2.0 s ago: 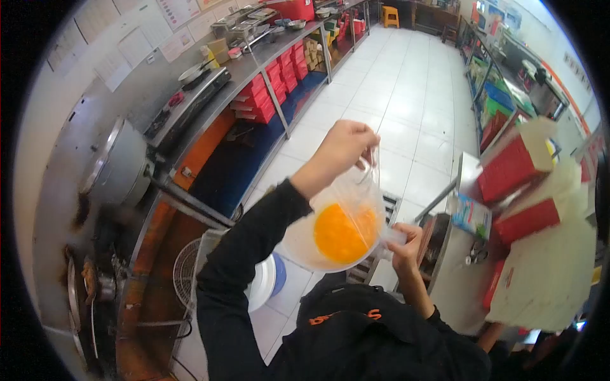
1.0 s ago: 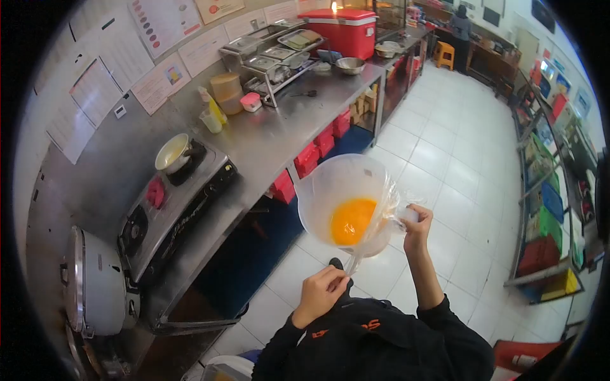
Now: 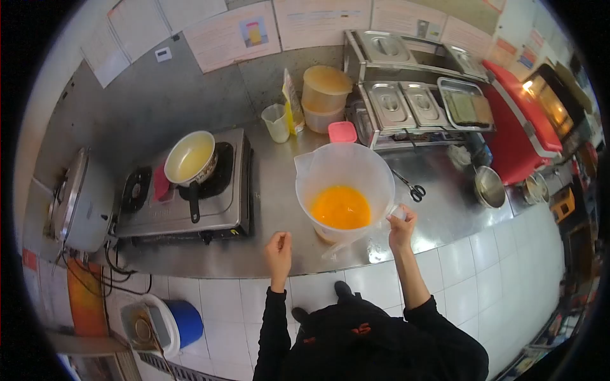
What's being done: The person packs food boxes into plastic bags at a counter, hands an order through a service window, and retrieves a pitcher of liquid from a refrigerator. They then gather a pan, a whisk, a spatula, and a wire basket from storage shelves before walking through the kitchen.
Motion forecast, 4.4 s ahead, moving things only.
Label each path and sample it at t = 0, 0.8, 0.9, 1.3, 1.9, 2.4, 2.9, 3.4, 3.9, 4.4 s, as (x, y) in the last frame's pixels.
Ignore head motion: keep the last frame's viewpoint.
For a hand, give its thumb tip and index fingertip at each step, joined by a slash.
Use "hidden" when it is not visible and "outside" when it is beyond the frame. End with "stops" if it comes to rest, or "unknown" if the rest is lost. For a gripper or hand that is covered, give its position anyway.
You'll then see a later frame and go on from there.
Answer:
clear plastic wrap: (364, 237) (381, 215) hidden hidden hidden hidden hidden hidden hidden hidden
left hand: (289, 233)/(291, 238) (276, 351)/(277, 352) (267, 367)/(269, 367) outside outside outside outside outside outside unknown
right hand: (389, 215)/(395, 213) (401, 224)/(403, 207) (400, 237)/(412, 220) (302, 300)/(297, 291) outside outside outside outside outside unknown

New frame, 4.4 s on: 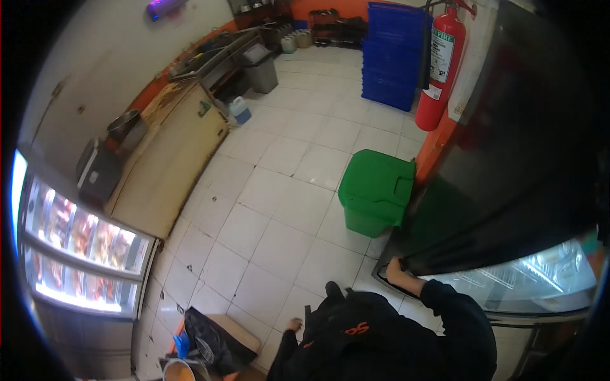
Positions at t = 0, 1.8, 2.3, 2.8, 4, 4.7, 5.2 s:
left hand: (303, 321)/(302, 317) (267, 81)/(267, 83) (271, 52)/(272, 54) (275, 42)/(275, 43) (262, 28)/(259, 31) (260, 25)/(259, 27) (260, 21)/(259, 22)
right hand: (395, 270)/(397, 268) (304, 54)/(305, 55) (307, 69)/(308, 71) (303, 34)/(304, 34) (268, 26)/(270, 27) stops

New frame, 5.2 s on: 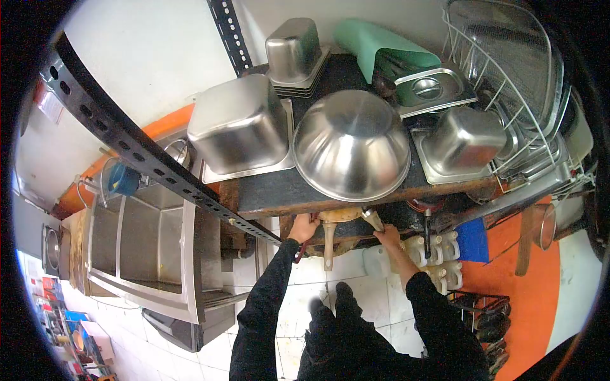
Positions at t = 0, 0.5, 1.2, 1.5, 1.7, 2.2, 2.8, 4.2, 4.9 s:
pink frying pan: (345, 214) (341, 223) (342, 245) (350, 260) (366, 278) (387, 282) (379, 294) (342, 340) (359, 316)
dark pan with red handle: (309, 218) hidden hidden hidden hidden (316, 216) (321, 211) (326, 204) (326, 204)
left hand: (320, 215)/(312, 218) (314, 223)/(307, 219) (329, 213)/(321, 217) (324, 220)/(319, 217) (325, 223)/(320, 222) (322, 220)/(317, 217) (320, 225)/(312, 213) (307, 363)/(315, 351) (267, 361)/(268, 362)
right hand: (374, 230)/(382, 222) (388, 226)/(394, 222) (400, 256)/(403, 249) (414, 285)/(414, 276) (424, 310)/(428, 303) (422, 342)/(422, 340) (413, 367)/(414, 362) outside outside

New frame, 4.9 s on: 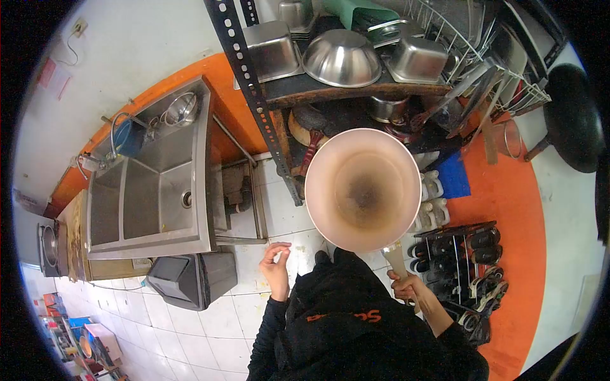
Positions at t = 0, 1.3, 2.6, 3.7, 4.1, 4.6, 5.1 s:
pink frying pan: (363, 190) (347, 222) (316, 242) (318, 242) (314, 244) (313, 245) (310, 230)
rectangular steel lid: (386, 31) (386, 31) (400, 26) hidden hidden hidden hidden
metal whisk: hidden hidden hidden (402, 30) (395, 31) (386, 25) (393, 11)
left hand: (287, 248)/(288, 248) (332, 239)/(353, 249) (323, 246)/(325, 245) (322, 252)/(322, 250) (321, 257)/(322, 256) (322, 259)/(325, 258) (323, 253)/(326, 252)
right hand: (396, 285)/(400, 276) (348, 249)/(350, 254) (389, 40)/(383, 33) outside (390, 17)/(388, 15) (390, 26)/(385, 16) (414, 8)/(412, 6)

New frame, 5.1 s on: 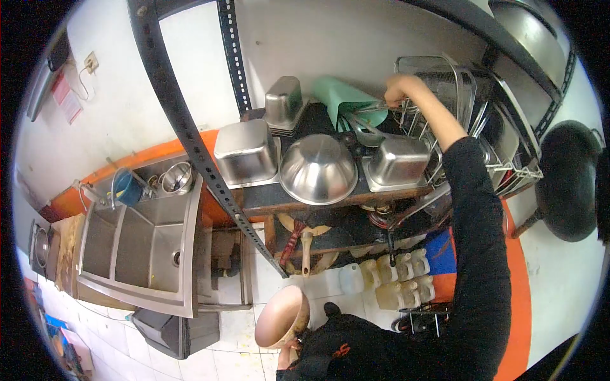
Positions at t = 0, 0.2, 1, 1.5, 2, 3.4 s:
pink frying pan: (282, 317) (283, 310) (288, 306) (271, 295) (271, 296) (268, 311)
metal whisk: (378, 105) (398, 112) (268, 329) (259, 296) (278, 315) (268, 319)
gray slotted spatula: (363, 133) (363, 133) (363, 133) (363, 133) (364, 134) (293, 251)
left hand: (292, 338)/(295, 337) (294, 341)/(296, 341) (291, 370)/(288, 356) (301, 361)/(296, 346) (305, 357)/(298, 344) outside/(272, 364)
right hand: (398, 103)/(397, 99) (421, 107)/(421, 100) (308, 323)/(302, 318) (328, 184)/(326, 183) (378, 136)/(382, 131) (326, 281)/(322, 268)

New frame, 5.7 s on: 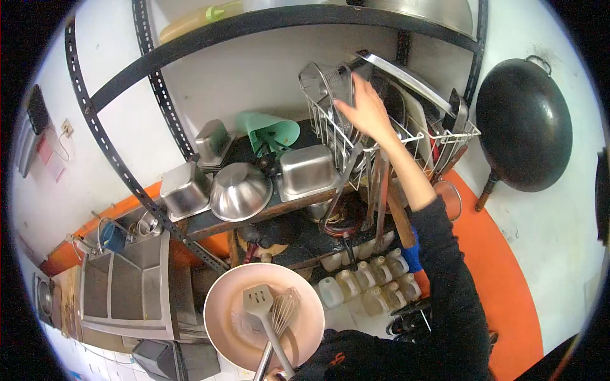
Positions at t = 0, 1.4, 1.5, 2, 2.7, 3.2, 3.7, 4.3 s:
pink frying pan: (264, 317) (245, 348) (230, 362) outside hidden hidden hidden hidden
metal whisk: (275, 333) (263, 361) (249, 375) outside hidden hidden hidden hidden
gray slotted spatula: (267, 324) (252, 354) (237, 367) outside hidden hidden hidden hidden
wire basket with steel tray: (332, 95) (276, 112) (253, 159) (123, 319) hidden hidden hidden hidden
left hand: (280, 373)/(277, 373) outside outside outside unknown
right hand: (340, 103)/(354, 75) (315, 162)/(299, 160) (314, 241)/(343, 264) (120, 368)/(101, 348) unknown

